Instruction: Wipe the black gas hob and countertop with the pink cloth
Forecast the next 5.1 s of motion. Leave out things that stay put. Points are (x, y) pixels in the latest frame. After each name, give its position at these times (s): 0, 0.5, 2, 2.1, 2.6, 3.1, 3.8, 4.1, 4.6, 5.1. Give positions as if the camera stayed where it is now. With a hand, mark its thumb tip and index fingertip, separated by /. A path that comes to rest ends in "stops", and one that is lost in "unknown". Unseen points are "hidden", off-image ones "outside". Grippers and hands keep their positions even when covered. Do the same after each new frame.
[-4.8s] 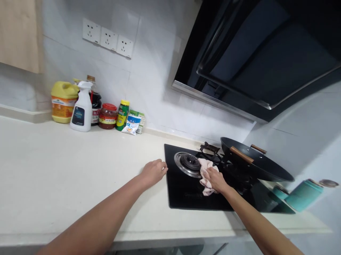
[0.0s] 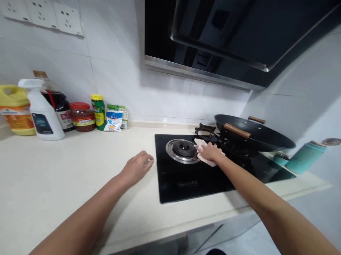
pink cloth: hidden (200, 181) (165, 188) (159, 196) (212, 176) (273, 198) (247, 185) (202, 196) (124, 249) (224, 214)
left hand: (153, 160)/(153, 162) (152, 162)/(152, 164) (115, 207)/(113, 200) (115, 207)/(112, 199) (111, 203)/(110, 198) (112, 204)/(111, 198) (114, 205)/(112, 199) (113, 207)/(112, 199) (108, 206)/(109, 197) (107, 210)/(110, 203)

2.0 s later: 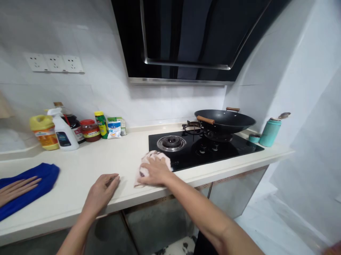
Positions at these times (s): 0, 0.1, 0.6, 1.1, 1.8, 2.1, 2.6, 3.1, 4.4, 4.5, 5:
pink cloth: (152, 166) (148, 171) (189, 156) (234, 164) (216, 159) (179, 168) (126, 195) (187, 172) (163, 170) (166, 168) (171, 166)
left hand: (120, 179)/(118, 178) (120, 179)/(118, 178) (117, 177)/(116, 178) (117, 178)/(117, 178) (119, 178)/(118, 178) (118, 179)/(118, 178) (115, 178)/(116, 177) (115, 179)/(117, 179) (111, 180)/(114, 178) (114, 179)/(117, 175) (182, 176)/(181, 157)
right hand: (138, 181)/(142, 165) (134, 185)/(137, 168) (184, 161)/(187, 151) (228, 162)/(233, 160) (213, 157)/(222, 157) (176, 169)/(185, 164) (123, 209)/(129, 189) (182, 167)/(182, 166) (170, 156)/(167, 155) (179, 155)/(175, 153) (180, 130)/(177, 130)

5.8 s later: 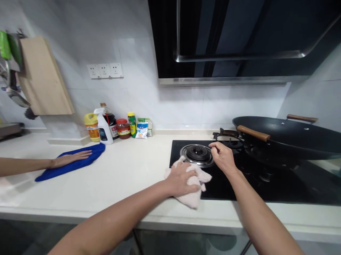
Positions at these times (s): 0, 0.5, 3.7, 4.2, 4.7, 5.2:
pink cloth: (188, 182) (163, 163) (221, 154) (202, 140) (179, 141) (173, 155)
left hand: (200, 191)/(199, 178) (172, 163)/(171, 155) (232, 150)/(228, 147) (210, 138)/(206, 135) (185, 138)/(183, 135) (184, 153)/(181, 148)
right hand: (214, 148)/(208, 147) (197, 157)/(191, 157) unknown

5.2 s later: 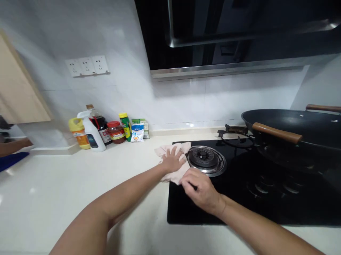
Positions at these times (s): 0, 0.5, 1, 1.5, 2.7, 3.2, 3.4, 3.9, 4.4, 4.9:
pink cloth: (174, 161) (138, 218) (145, 157) (164, 144) (81, 220) (125, 163) (148, 161) (168, 149) (175, 163) (168, 230)
left hand: (186, 159)/(183, 151) (153, 215)/(157, 203) (152, 152)/(150, 147) (171, 138)/(170, 138) (97, 201)/(100, 190) (134, 154)/(130, 153) (156, 153)/(152, 151) (169, 138)/(167, 139) (186, 156)/(185, 153) (193, 219)/(190, 210)
right hand: (184, 180)/(182, 189) (194, 167)/(192, 173) (178, 199)/(176, 202) (176, 203)/(172, 199) (186, 182)/(186, 186) (197, 169)/(194, 170) (200, 164)/(198, 167) (204, 158)/(200, 161) (209, 153)/(206, 156) (209, 166)/(209, 172)

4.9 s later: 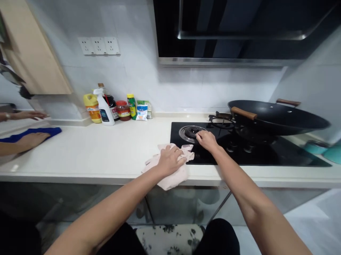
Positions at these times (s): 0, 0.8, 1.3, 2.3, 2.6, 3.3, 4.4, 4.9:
pink cloth: (169, 166) (163, 176) (162, 192) (148, 175) (168, 174) (208, 151) (207, 151) (251, 163)
left hand: (185, 159)/(183, 157) (155, 190)/(158, 169) (150, 192)/(155, 187) (134, 156)/(135, 154) (136, 157)/(136, 155) (136, 159)/(136, 156) stops
right hand: (198, 135)/(197, 139) (167, 185)/(169, 165) (172, 205)/(171, 181) (146, 174)/(149, 170) (170, 168)/(168, 166) (210, 147)/(209, 145) (206, 148)/(205, 145) (260, 161)/(255, 157)

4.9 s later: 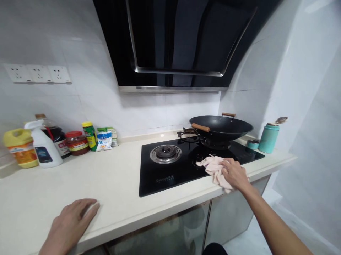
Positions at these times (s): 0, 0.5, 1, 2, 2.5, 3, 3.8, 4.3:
pink cloth: (218, 171) (233, 167) (166, 195) (203, 184) (218, 180) (121, 230) (156, 213) (72, 249)
left hand: (97, 206)/(96, 204) (97, 205)/(97, 203) (95, 207)/(96, 203) (92, 206)/(94, 206) (90, 210)/(92, 206) (123, 239)/(124, 210) (169, 230)/(162, 195) outside/(76, 226)
right hand: (224, 168)/(220, 165) (234, 164)/(233, 160) (164, 197)/(165, 187) (208, 185)/(206, 181) (214, 177)/(218, 174) (127, 226)/(124, 213) (200, 188)/(198, 186) (200, 193)/(198, 187)

